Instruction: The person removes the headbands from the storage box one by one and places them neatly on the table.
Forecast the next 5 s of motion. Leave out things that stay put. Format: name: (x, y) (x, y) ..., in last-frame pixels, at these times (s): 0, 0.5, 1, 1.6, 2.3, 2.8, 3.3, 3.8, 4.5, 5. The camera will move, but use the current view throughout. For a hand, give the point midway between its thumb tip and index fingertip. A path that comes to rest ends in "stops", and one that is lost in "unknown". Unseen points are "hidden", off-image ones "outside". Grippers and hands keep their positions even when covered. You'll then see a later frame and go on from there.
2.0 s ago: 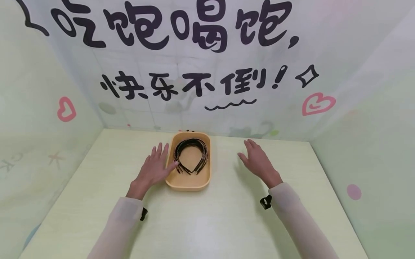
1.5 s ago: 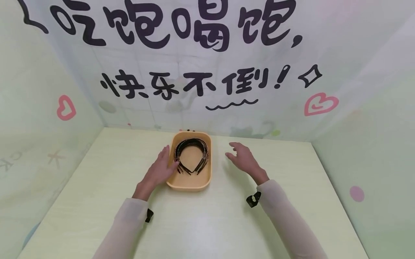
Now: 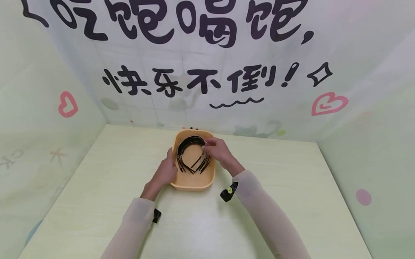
black toothed headband: (192, 153) (190, 152) (191, 152) (206, 145) (225, 145) (231, 148) (231, 154) stops
right hand: (198, 144) (194, 144) (197, 146) (215, 141) (232, 141) (238, 145) (237, 151) (237, 153) (238, 147) (213, 141)

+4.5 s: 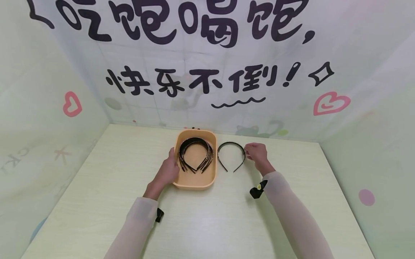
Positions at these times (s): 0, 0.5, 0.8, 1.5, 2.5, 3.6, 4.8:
black toothed headband: hidden hidden hidden (193, 153) (191, 146) (225, 141) (256, 151)
right hand: (239, 147) (214, 141) (203, 147) (197, 145) (200, 145) (231, 141) (262, 150)

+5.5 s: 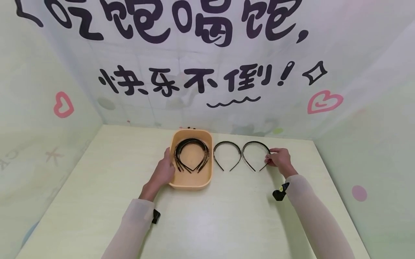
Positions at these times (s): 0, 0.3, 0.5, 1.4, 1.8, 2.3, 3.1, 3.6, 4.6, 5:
right hand: (262, 153) (262, 153) (261, 153) (263, 155) (265, 154) (245, 143) (204, 142) (194, 145) stops

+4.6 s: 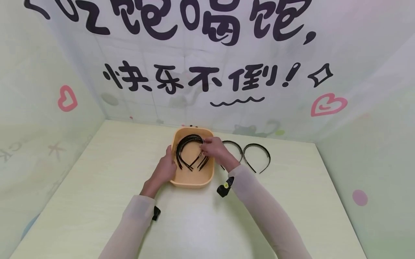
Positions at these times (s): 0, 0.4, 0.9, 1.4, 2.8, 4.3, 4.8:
thin black headband: (191, 150) (189, 150) (191, 148) (201, 146) (240, 149) (279, 154) (286, 159)
right hand: (194, 146) (193, 144) (199, 142) (211, 141) (249, 144) (284, 152) (291, 157)

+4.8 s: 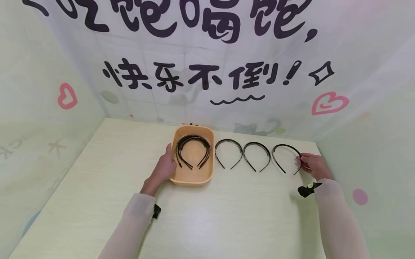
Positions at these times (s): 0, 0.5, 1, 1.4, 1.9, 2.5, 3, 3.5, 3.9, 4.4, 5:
right hand: (292, 156) (290, 157) (292, 157) (293, 157) (290, 151) (256, 148) (237, 149) (218, 148) (202, 152) (191, 153) (194, 149)

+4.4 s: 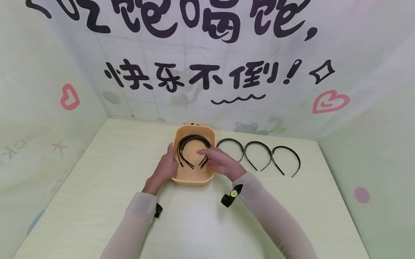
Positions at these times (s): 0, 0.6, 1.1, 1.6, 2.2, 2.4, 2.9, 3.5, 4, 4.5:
thin black headband: hidden (193, 149) (192, 149) (191, 148) (193, 150) (194, 147) (204, 144) (212, 150) (218, 156) (227, 162)
right hand: (192, 152) (195, 149) (193, 149) (195, 144) (198, 144) (201, 142) (211, 141) (221, 147) (227, 155) (236, 163)

